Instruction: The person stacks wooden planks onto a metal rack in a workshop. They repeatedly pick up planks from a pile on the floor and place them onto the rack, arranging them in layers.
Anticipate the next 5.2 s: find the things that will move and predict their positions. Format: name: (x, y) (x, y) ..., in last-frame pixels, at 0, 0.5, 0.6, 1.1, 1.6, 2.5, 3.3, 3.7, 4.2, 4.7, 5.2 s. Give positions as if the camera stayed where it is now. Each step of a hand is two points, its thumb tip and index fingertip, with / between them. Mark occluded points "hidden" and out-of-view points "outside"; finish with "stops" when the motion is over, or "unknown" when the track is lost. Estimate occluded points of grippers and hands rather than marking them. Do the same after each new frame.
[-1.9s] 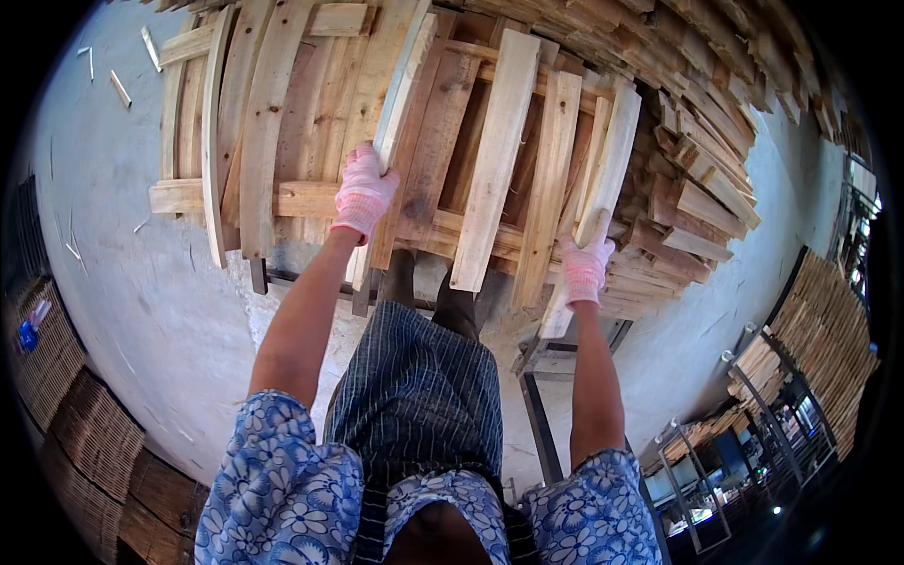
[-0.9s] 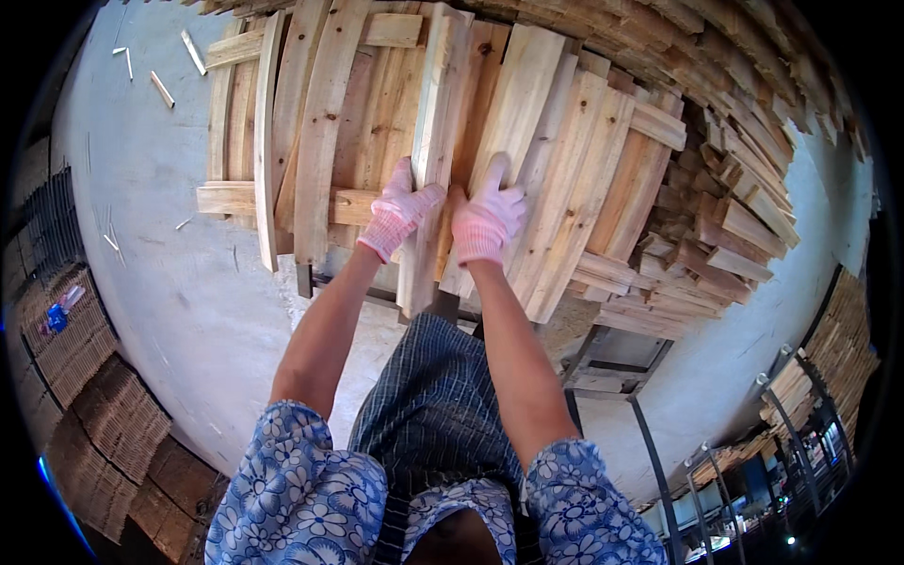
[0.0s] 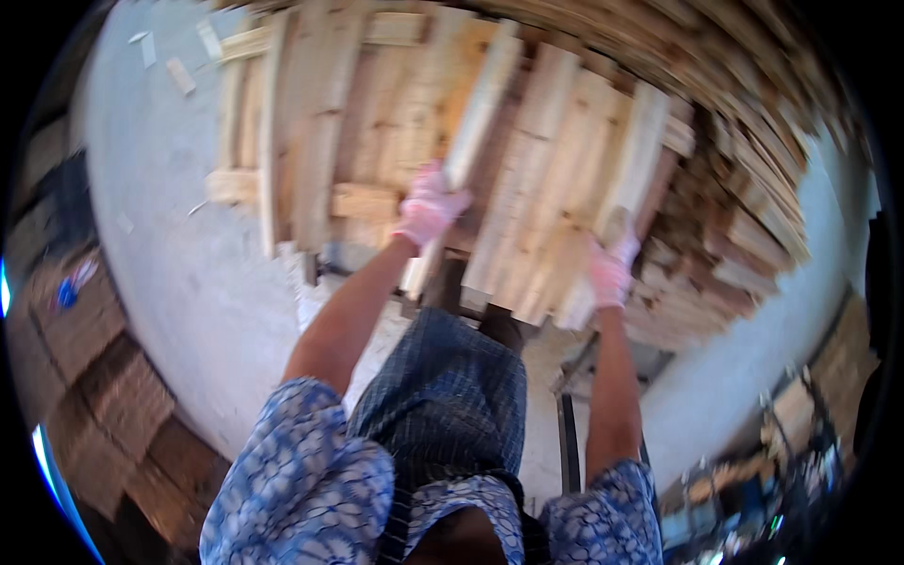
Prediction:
bunch of narrow pale planks: (463, 153) (458, 157) (458, 158) (537, 242) (649, 206) (643, 211) (643, 205) (647, 215) (640, 194) stops
bunch of knotty planks: (318, 127) (318, 127) (318, 127) (318, 127) (319, 109) (395, 273) (475, 326) (449, 274) (492, 279) (531, 246) (505, 240)
bunch of pale planks: (270, 134) (270, 134) (270, 134) (270, 134) (270, 134) (270, 134) (270, 134) (270, 134) (270, 134) (253, 152) (256, 136)
left hand: (465, 194)/(441, 173) (461, 193)/(437, 165) (462, 193)/(439, 166) (543, 279)/(524, 224) (330, 147)/(302, 121) (415, 271)/(419, 264) (458, 311)/(472, 305) (436, 269)/(449, 254) (497, 305)/(505, 285) (296, 192)/(257, 173) (271, 180)/(258, 180)
right hand: (586, 233)/(624, 209) (619, 234)/(640, 211) (619, 236)/(636, 211) (593, 205)/(621, 195) (632, 190)/(665, 176) (634, 175)/(674, 165) (632, 170)/(669, 157) (639, 170)/(677, 156) (529, 343)/(522, 287) (565, 287)/(545, 255) (399, 236)/(384, 196)

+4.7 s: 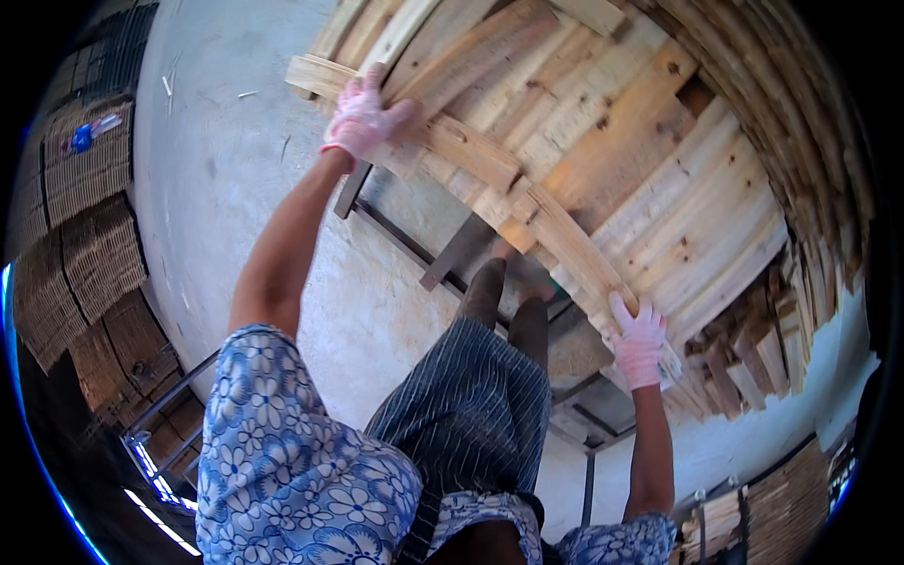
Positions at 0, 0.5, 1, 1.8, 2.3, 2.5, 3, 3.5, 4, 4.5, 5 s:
bunch of pale planks: (395, 42) (406, 31) (438, 32) (615, 199) (713, 149) (707, 143) (720, 167) (712, 146) stops
reddish-brown wooden plank: (466, 64) (466, 64) (466, 64) (466, 64) (461, 40) (430, 28) (447, 32) stops
left hand: (405, 110)/(369, 69) (383, 84)/(363, 77) (427, 101)/(408, 69) (525, 206)/(525, 165) (440, 99)/(437, 43) (413, 68)/(405, 22) (615, 213)/(614, 192) (622, 221)/(631, 184) (665, 229)/(632, 194) (670, 232)/(634, 199) (655, 206)/(613, 167)
right hand: (614, 330)/(614, 293) (501, 209)/(508, 162) (481, 188)/(469, 155) (593, 201)/(626, 169) (715, 179)/(711, 128) (700, 164)/(698, 115) (695, 160)/(690, 118) (543, 487)/(559, 480) (475, 553)/(491, 558) (475, 553)/(488, 560) (489, 558)/(504, 564)

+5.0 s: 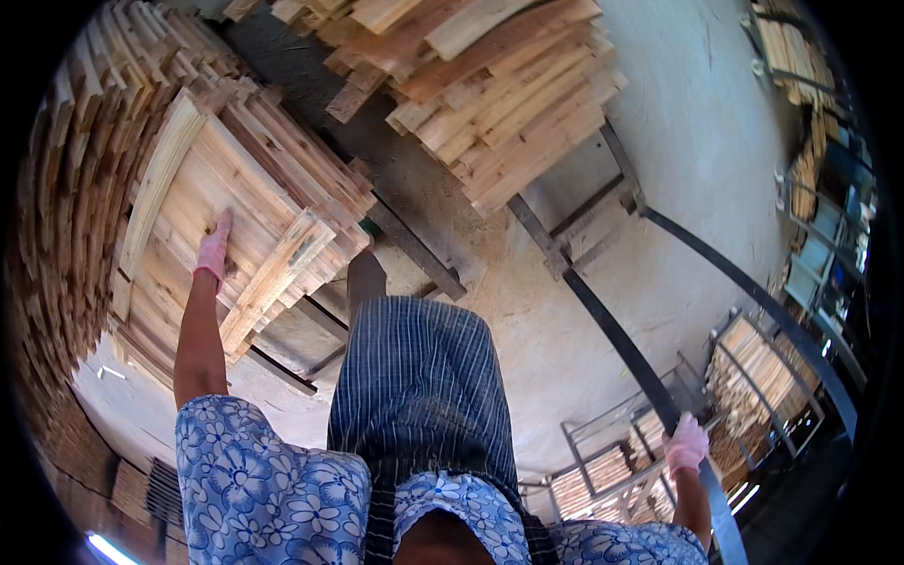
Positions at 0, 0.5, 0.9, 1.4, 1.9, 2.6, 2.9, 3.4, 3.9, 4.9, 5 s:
metal cart loaded with planks: (473, 64) (473, 64) (473, 64) (473, 64) (473, 64) (473, 64) (473, 64) (529, 82) (557, 155) (583, 267) (572, 264)
left hand: (228, 211)/(224, 231) (227, 210)/(222, 233) (220, 215)/(217, 236) (185, 232)/(191, 252) (170, 237)/(159, 261) (350, 385)/(345, 387) (384, 346)/(378, 343) (449, 418)/(436, 408) (469, 428)/(462, 422) (491, 457)/(497, 459) (496, 454)/(500, 457)
right hand: (665, 437)/(687, 423) (692, 394)/(713, 380) (698, 372)/(715, 359) (698, 388)/(713, 376) (696, 407)/(713, 391) (678, 384)/(682, 381) (675, 376)/(679, 374) (678, 363)/(685, 355) (674, 357)/(681, 346) (609, 393)/(618, 377) (601, 388)/(606, 374)

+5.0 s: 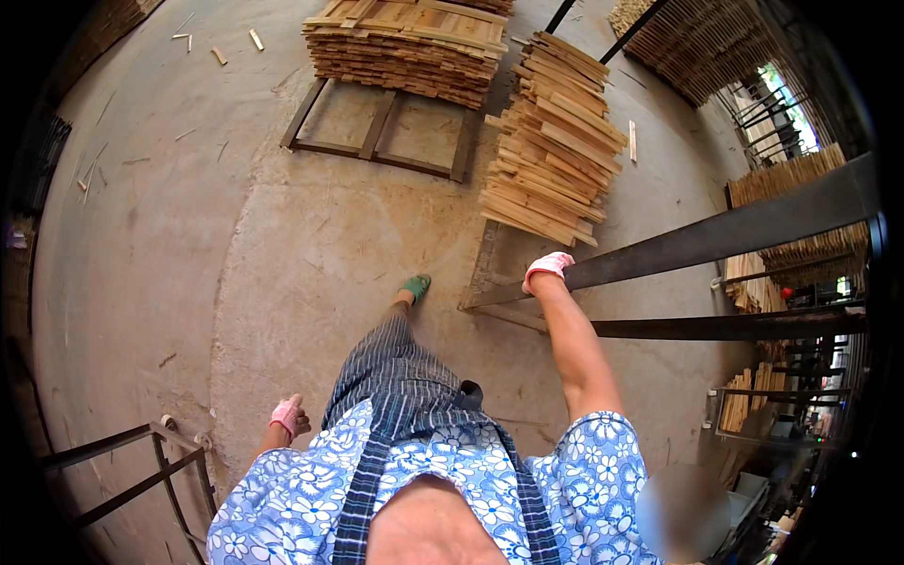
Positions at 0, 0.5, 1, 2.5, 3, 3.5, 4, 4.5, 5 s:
metal cart loaded with planks: (554, 144) (554, 141) (552, 144) (537, 77) stops
large bundle of mixed planks: (585, 92) (585, 92) (585, 92) (585, 92) (585, 92) (575, 156) (545, 136) (523, 132) (461, 73)
left hand: (297, 397)/(297, 407) (275, 373)/(270, 382) (274, 232)/(275, 239) (356, 87)/(353, 95) (485, 65)/(479, 72) (518, 137)/(522, 119) (477, 107)/(483, 102) (492, 99)/(482, 107) (453, 52)/(446, 74)
right hand: (534, 289)/(544, 280) (529, 348)/(545, 346) (531, 413)/(545, 404) (468, 177)/(468, 190) (529, 151)/(534, 180) (549, 144)/(560, 188) (511, 120)/(515, 161) (491, 130)/(481, 153) (449, 94)/(439, 110)

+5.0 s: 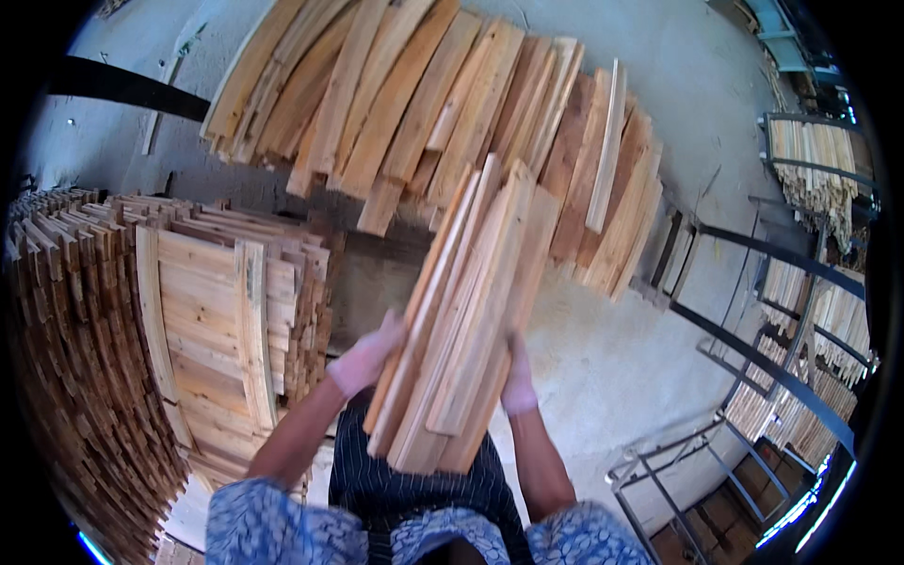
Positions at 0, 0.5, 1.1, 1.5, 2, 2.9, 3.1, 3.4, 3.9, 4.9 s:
large bundle of mixed planks: (459, 318) (385, 341) (216, 383) (208, 391) stops
orange-toned wooden plank: hidden hidden hidden (249, 515) (235, 503) (241, 528) (241, 528) (253, 502) (248, 503) (260, 495)
golden wooden plank: hidden hidden hidden hidden hidden (240, 418) (240, 417) (240, 417) (248, 465) (246, 487)
long tan wooden plank: hidden hidden hidden hidden hidden (222, 491) (216, 452) (218, 433) (236, 478) (244, 481)
brown knotty wooden plank: hidden hidden (227, 316) (223, 302) (226, 360) (200, 348) stops
left hand: (415, 336)/(413, 314) (377, 398)/(367, 342) (244, 416)/(238, 411) (291, 503)/(286, 497) (279, 488)/(259, 494) (259, 482)/(251, 466) (258, 479)/(242, 477) (265, 489)/(265, 490) (258, 490)/(260, 486) (257, 493)/(261, 495)
right hand: (501, 337)/(487, 326) (453, 359)/(449, 336) (231, 334)/(228, 279) (245, 313)/(216, 270) (259, 363)/(220, 332) (235, 470)/(221, 437) (238, 434)/(215, 401) (220, 409)/(210, 375) (230, 460)/(228, 427) (242, 466)/(235, 435)

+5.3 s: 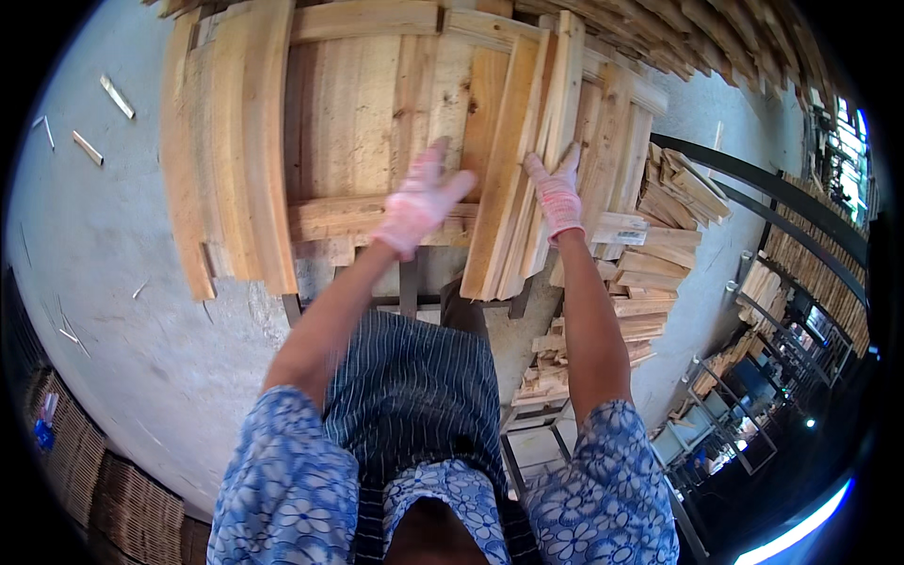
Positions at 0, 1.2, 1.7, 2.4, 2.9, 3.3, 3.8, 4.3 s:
orange-toned wooden plank: (179, 155) (179, 155) (190, 136) (182, 146) (172, 154) (172, 154) (172, 154) hidden
golden wooden plank: (497, 162) (313, 111) (298, 136) (298, 136) (298, 136) (298, 136) (298, 136) hidden
cream wooden plank: (555, 141) (420, 127) (346, 119) (337, 131) (337, 131) (337, 131) (337, 131) hidden
brown knotty wooden plank: (605, 162) (605, 162) (605, 162) (605, 162) (517, 130) (381, 112) (381, 128) (381, 128)
left hand: (469, 179)/(437, 142) (345, 140)/(331, 116) (189, 136)/(182, 148) (187, 151)/(187, 134) (177, 163)/(170, 166) (172, 171)/(162, 156) (483, 309)/(488, 284) (608, 315)/(614, 289)
right hand: (529, 158)/(579, 148) (407, 154)/(455, 114) (343, 148)/(377, 115) (430, 147)/(459, 102) (501, 156)/(541, 129) (365, 139)/(372, 106) (527, 292)/(537, 279) (598, 316)/(586, 334)

